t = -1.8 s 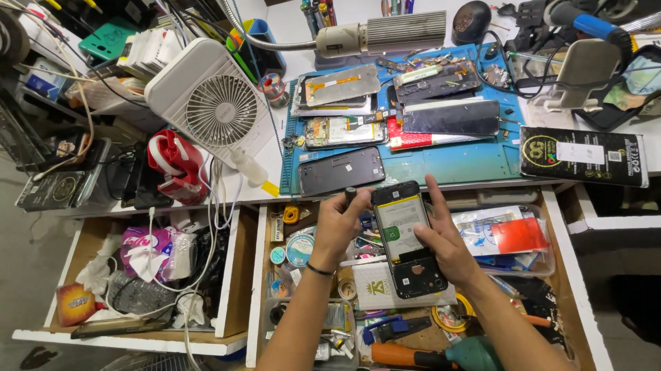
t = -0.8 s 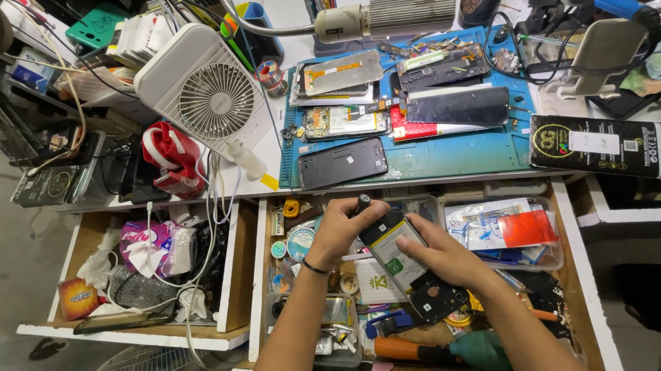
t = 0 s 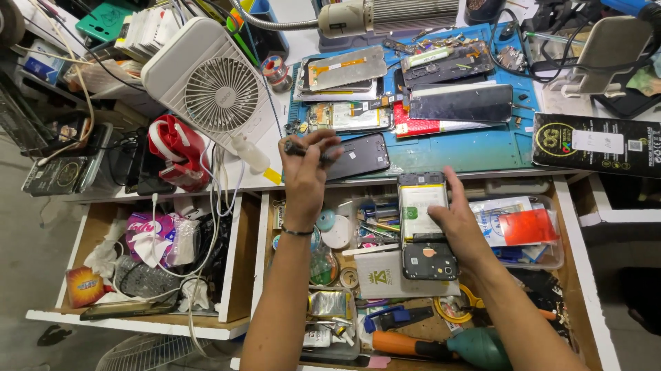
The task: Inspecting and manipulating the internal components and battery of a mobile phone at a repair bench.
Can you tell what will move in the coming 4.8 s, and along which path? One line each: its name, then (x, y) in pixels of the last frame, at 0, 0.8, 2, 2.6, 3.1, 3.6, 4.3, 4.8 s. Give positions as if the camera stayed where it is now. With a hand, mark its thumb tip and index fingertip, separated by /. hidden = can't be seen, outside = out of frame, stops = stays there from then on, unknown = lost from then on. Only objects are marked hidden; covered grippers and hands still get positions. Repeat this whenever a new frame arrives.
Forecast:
small dark precision screwdriver: (307, 153) (344, 144) (363, 193) (376, 206) (383, 199) (343, 188) (363, 194) (363, 194)
left hand: (313, 145)/(306, 139) (347, 133)/(338, 131) (372, 196)/(348, 177) (385, 207)/(365, 190) (393, 204)/(373, 185) (351, 189)/(326, 175) (372, 196)/(355, 182) (373, 196)/(358, 182)
right hand: (425, 216)/(445, 170) (430, 209)/(414, 202) (421, 198)/(414, 206) (423, 201)/(416, 220) (423, 201)/(419, 222) (435, 200)/(406, 221) (429, 203)/(408, 226) (426, 202)/(406, 225)

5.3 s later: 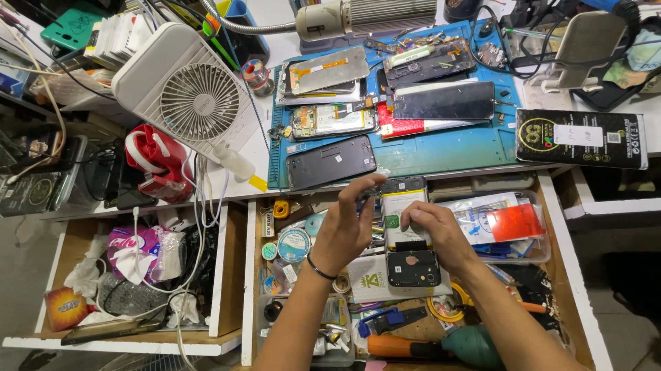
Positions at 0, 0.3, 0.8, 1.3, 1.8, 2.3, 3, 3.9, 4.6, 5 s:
opened black smartphone with exposed battery: (409, 232) (422, 214) stops
small dark precision screwdriver: (367, 194) (401, 160) (402, 148) (408, 155) (399, 149) (399, 151) (397, 150) (402, 151) (404, 154) (398, 147)
left hand: (373, 198)/(372, 183) (420, 166)/(413, 132) (414, 147)/(416, 118) (424, 163)/(432, 127) (417, 144)/(407, 118) (413, 147)/(404, 122) (410, 153)/(402, 121) (416, 158)/(414, 122) (420, 159)/(416, 124) (406, 150)/(408, 120)
right hand: (410, 210)/(400, 228) (416, 200)/(417, 211) (422, 197)/(412, 194) (412, 205)/(407, 182) stops

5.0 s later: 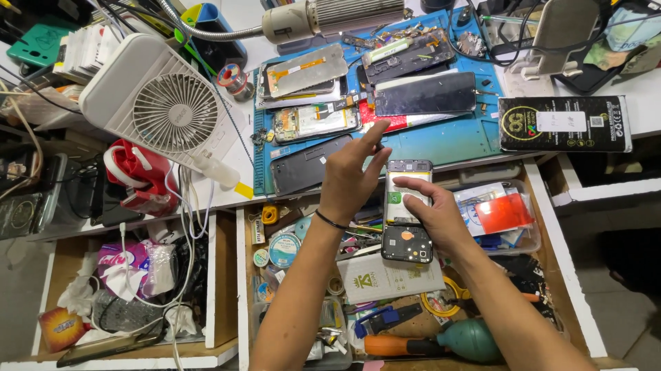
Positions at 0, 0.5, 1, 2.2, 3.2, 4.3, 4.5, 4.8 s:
opened black smartphone with exposed battery: (408, 211) (407, 215) (404, 222) (408, 220) (405, 218) (394, 230) (390, 236) (390, 242)
small dark precision screwdriver: (379, 149) (289, 150) (301, 147) (327, 174) (360, 216) (317, 211) (331, 227) (357, 234)
left hand: (388, 151)/(386, 121) (290, 154)/(263, 131) (310, 149)/(297, 135) (315, 185)/(340, 156) (352, 231)/(358, 167) (314, 216)/(284, 193) (333, 231)/(300, 214) (356, 242)/(335, 231)
right hand: (397, 203)/(390, 183) (399, 209)/(388, 195) (398, 212)/(385, 199) (402, 206)/(388, 195) (396, 202)/(386, 189) (386, 211)/(382, 216) (388, 208)/(382, 226) (391, 210)/(386, 231)

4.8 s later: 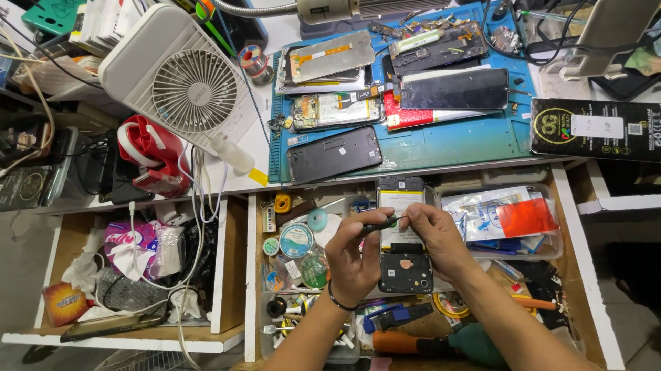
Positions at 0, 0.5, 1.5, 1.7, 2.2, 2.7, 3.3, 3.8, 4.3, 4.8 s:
opened black smartphone with exposed battery: (405, 236) (407, 234) (407, 235) (408, 236) (408, 237) (405, 238) (398, 254) (400, 253) (402, 256) (423, 215)
small dark precision screwdriver: (378, 226) (381, 226) (380, 222) (380, 221) (384, 222) (385, 222) (377, 217) (379, 216) (382, 215) (440, 166)
left hand: (375, 233)/(356, 221) (376, 235)/(360, 228) (375, 229)/(366, 220) (374, 228)/(365, 219) (379, 229)/(372, 220) (377, 228)/(369, 216) (375, 225)/(364, 214) (376, 225)/(367, 214) (382, 222)/(376, 210) (445, 151)/(458, 119)
right hand: (409, 203)/(402, 224) (411, 202)/(405, 221) (409, 203)/(406, 228) (410, 205)/(407, 229) (410, 205)/(411, 230) (426, 195)/(398, 224) (390, 233)/(386, 253) (390, 232)/(387, 252) (384, 244)/(394, 257) (415, 197)/(415, 208)

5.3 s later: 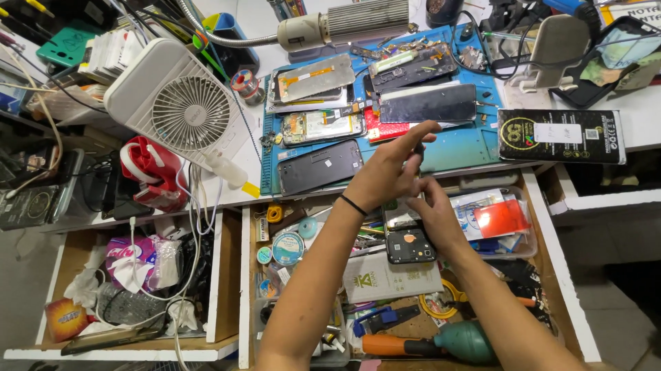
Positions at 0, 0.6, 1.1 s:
left hand: (420, 158)/(436, 121) (435, 146)/(439, 116) (430, 157)/(449, 128)
right hand: (409, 202)/(414, 196) (409, 200)/(410, 183) (413, 197)/(411, 179)

